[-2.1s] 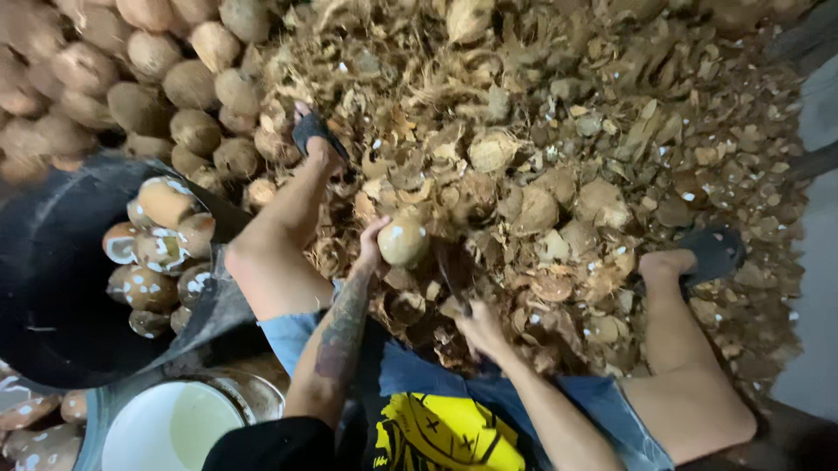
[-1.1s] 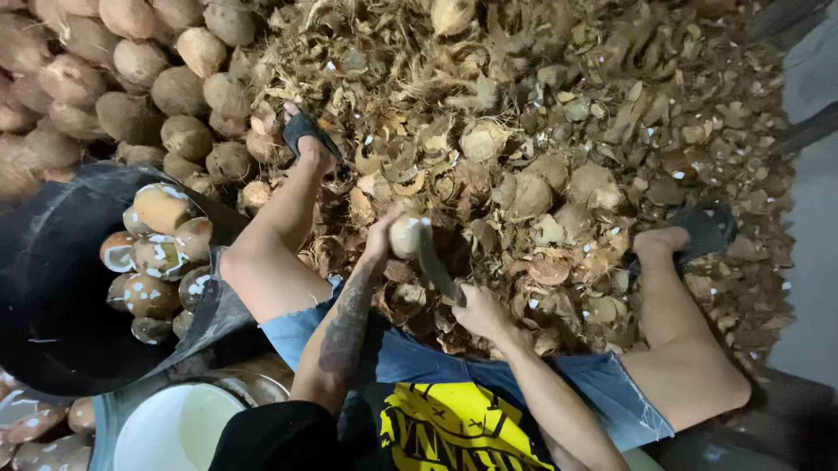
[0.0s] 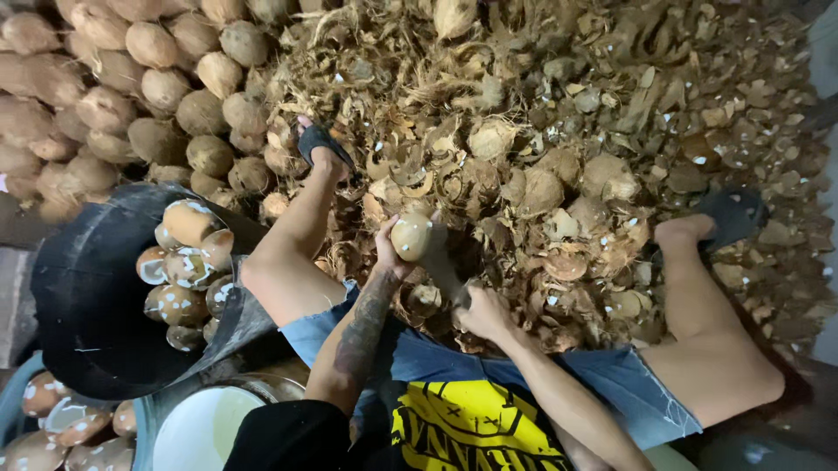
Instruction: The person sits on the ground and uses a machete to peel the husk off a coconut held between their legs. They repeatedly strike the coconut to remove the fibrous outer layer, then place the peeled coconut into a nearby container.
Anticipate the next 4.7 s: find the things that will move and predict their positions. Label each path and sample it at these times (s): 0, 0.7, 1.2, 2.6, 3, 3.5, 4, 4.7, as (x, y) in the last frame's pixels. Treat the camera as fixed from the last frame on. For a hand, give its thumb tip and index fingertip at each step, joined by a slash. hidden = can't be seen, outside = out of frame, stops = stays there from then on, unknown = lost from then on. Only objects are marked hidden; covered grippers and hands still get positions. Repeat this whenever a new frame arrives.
curved dark machete: (445, 275) (439, 282) (443, 296) (482, 250) (453, 272) (466, 279) (435, 280) (469, 264)
left hand: (400, 215)/(416, 216) (408, 208)/(417, 211) (411, 215)/(418, 225) (372, 210)/(406, 210) (390, 217)/(411, 218) (389, 213)/(412, 218) (398, 211)/(418, 220) (389, 215)/(407, 205)
right hand: (454, 315)/(461, 312) (453, 321)/(458, 294) (456, 324)/(460, 304) (482, 305)/(486, 290) (458, 319)/(459, 313) (460, 309)/(465, 313) (455, 322)/(459, 308) (480, 312)/(480, 300)

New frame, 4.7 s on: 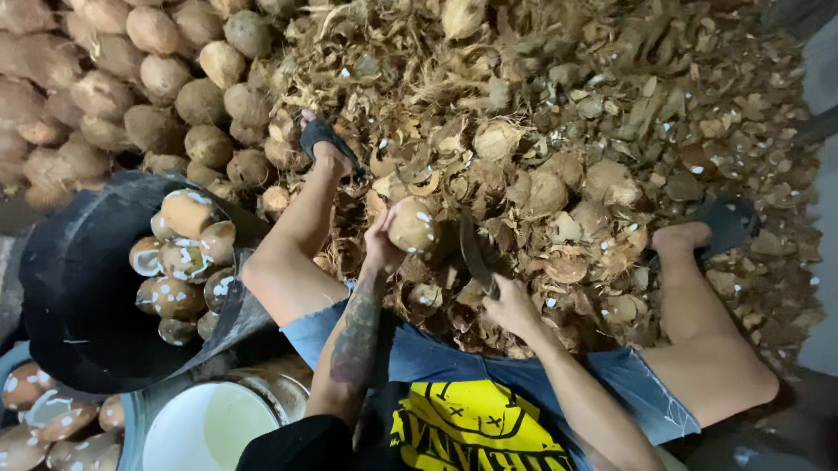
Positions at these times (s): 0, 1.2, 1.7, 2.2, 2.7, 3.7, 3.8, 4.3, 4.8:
peeled coconut with white chips: (414, 226) (422, 238) (409, 225) (414, 224) (418, 233) (275, 179) (238, 192) (204, 213) (204, 210)
curved dark machete: (477, 262) (459, 265) (487, 248) (489, 250) (508, 174) (521, 171) stops
left hand: (396, 210)/(413, 201) (410, 212)/(423, 214) (384, 206)/(407, 209) (398, 201)/(414, 207) (410, 207)/(414, 221) (231, 190)/(268, 181) (196, 212)/(226, 203) (203, 279)/(206, 288) (201, 265)/(201, 274)
right hand: (481, 312)/(481, 300) (461, 317)/(463, 294) (485, 297)/(493, 301) (477, 281)/(481, 289) (489, 200)/(510, 186) (298, 219)/(277, 146) (257, 229)/(230, 162) (233, 232)/(192, 201) (259, 158)/(250, 134)

